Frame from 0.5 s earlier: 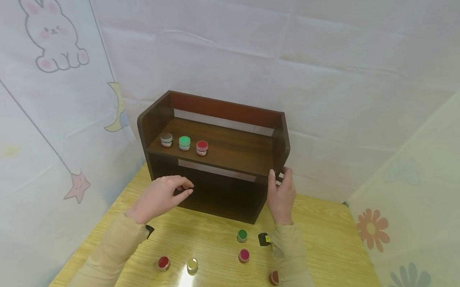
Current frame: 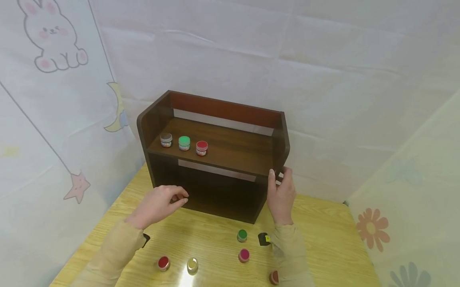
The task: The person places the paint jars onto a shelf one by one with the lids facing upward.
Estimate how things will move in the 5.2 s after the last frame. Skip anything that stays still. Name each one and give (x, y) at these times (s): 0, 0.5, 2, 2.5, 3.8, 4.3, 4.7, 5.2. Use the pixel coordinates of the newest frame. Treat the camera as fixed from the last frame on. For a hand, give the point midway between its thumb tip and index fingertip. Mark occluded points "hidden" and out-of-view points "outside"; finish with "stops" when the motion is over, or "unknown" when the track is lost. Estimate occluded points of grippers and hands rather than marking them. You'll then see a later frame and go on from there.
small paint jar with red lid: (164, 263) (164, 263) (164, 263) (164, 262) hidden (177, 238) (183, 228) (186, 224)
left hand: (191, 201) (184, 213) (175, 258) (175, 259) (174, 257) (181, 244) (189, 233) (193, 228)

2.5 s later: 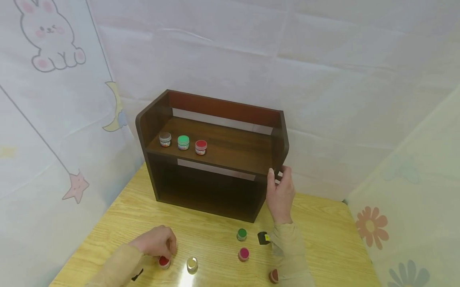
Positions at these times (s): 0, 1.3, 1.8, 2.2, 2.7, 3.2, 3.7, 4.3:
small paint jar with red lid: (164, 261) hidden (176, 237) (182, 228) (185, 223) (189, 210) (193, 197) (198, 189)
left hand: (175, 258) (174, 256) (181, 244) (189, 232) (193, 227) (198, 215) (203, 201) (208, 193)

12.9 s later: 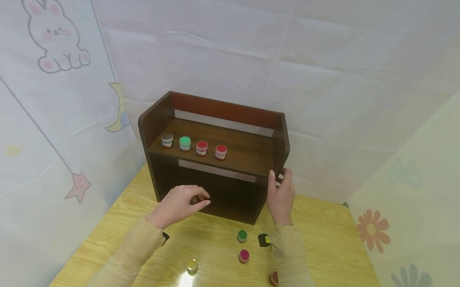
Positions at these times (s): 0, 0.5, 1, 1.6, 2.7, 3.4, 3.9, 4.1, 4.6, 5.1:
small paint jar with yellow lid: (193, 265) (193, 265) (193, 265) (193, 265) (192, 265) (196, 260) (200, 253) (203, 246) (205, 232) (206, 226)
left hand: (213, 203) (210, 221) (205, 241) (200, 260) (199, 274) (203, 266) (208, 258) (211, 250) (213, 236) (216, 228)

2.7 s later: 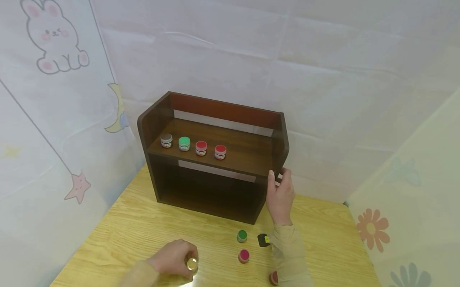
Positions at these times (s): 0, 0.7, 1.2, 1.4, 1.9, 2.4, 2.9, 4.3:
small paint jar with yellow lid: (192, 265) (196, 260) (200, 253) (203, 246) (205, 232) (206, 226) (210, 219) (226, 187)
left hand: (199, 274) (203, 266) (208, 258) (211, 250) (213, 236) (216, 228) (220, 222) (233, 192)

